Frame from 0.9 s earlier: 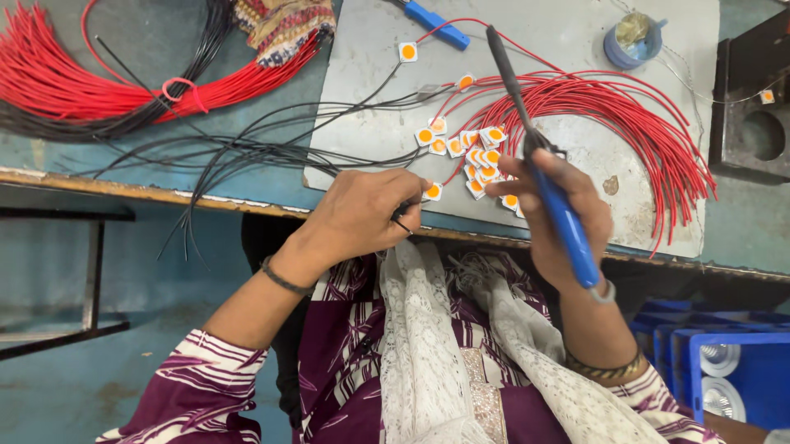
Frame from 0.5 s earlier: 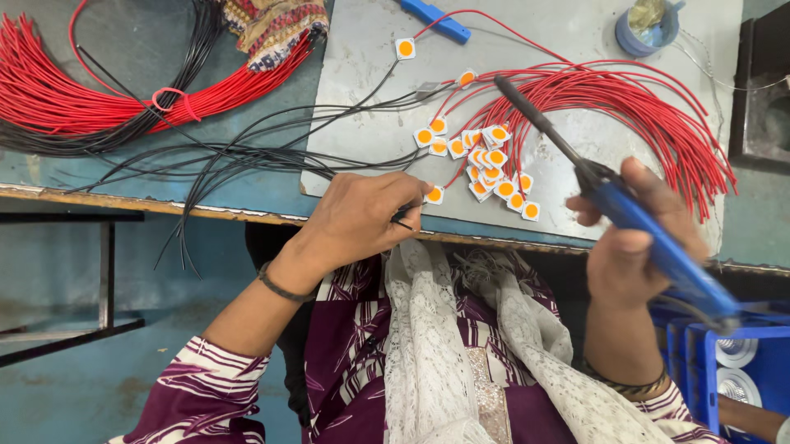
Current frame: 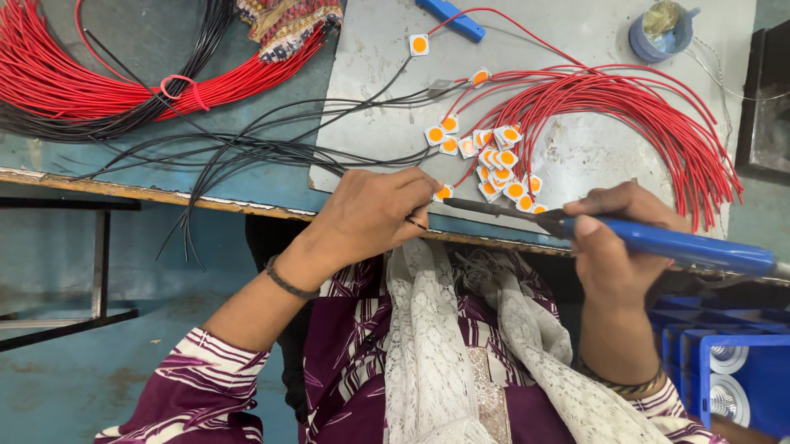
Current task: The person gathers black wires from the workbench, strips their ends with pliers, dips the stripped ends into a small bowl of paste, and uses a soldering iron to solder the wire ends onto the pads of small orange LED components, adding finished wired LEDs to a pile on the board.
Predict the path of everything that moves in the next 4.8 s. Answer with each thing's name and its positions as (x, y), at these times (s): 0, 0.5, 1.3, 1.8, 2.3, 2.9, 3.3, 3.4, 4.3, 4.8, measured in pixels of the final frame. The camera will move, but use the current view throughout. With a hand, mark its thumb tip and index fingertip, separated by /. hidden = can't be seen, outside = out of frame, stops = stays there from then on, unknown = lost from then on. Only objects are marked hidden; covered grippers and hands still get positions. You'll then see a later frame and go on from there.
blue soldering iron: (599, 231) (577, 226) (667, 238) outside (769, 280) outside (720, 221) (679, 210) (587, 203) (590, 227)
orange LED with red lead: (442, 192) (442, 192) (442, 194) (427, 197) (427, 198) (434, 196) (444, 191) stops
black wire: (265, 157) (264, 156) (261, 155) (269, 158) (275, 159) (281, 158) (285, 156) (278, 153) stops
black wire: (241, 147) (240, 146) (237, 146) hidden hidden hidden hidden hidden (257, 146) (253, 146)
left hand: (420, 210)/(432, 190) (420, 208)/(428, 192) (422, 212)/(423, 198) (400, 212)/(395, 210) (402, 214)/(394, 213) (412, 212)/(408, 206) (427, 209)/(425, 198) stops
right hand: (591, 219)/(587, 213) (553, 213)/(553, 209) (678, 232)/(669, 227) outside (774, 263)/(762, 261) outside (777, 214)/(744, 215) (728, 199)/(700, 203) (595, 189)/(592, 190) (569, 218)/(572, 210)

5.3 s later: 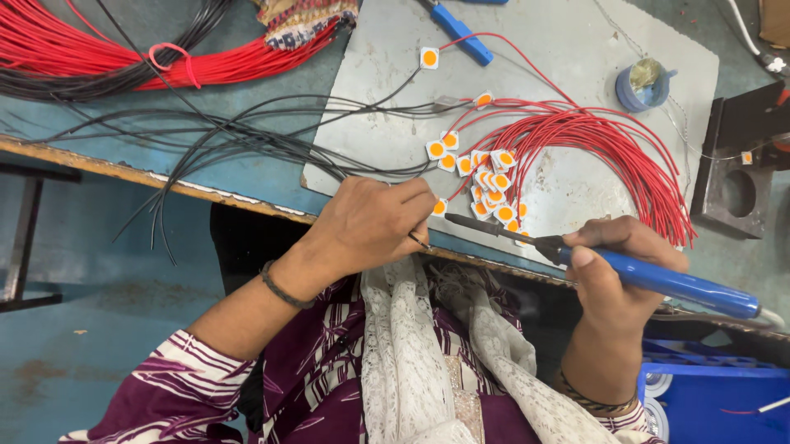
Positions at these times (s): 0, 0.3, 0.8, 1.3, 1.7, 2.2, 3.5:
blue soldering iron: (590, 260) (606, 241) (494, 146) (461, 169) (476, 174) (485, 179) (576, 255)
orange LED with red lead: (439, 207) (433, 196) (433, 141) stops
orange LED with red lead: (464, 165) (464, 165) (464, 167) (431, 203) (442, 214) stops
black wire: (265, 147) (254, 144) (231, 140) (246, 145) stops
black wire: (235, 133) (228, 130) (218, 131) (216, 134) (236, 145) stops
left hand: (418, 219)/(412, 211) (412, 207)/(407, 204) (394, 178)/(399, 162) (394, 177)/(396, 163) (407, 214)/(411, 203) (419, 225)/(417, 216) (421, 229)/(426, 208)
right hand: (581, 247)/(580, 244) (615, 245)/(613, 224) (465, 183)/(478, 152) (427, 212)/(448, 185) (451, 226)/(462, 185) (445, 219)/(471, 189) (583, 250)/(575, 240)

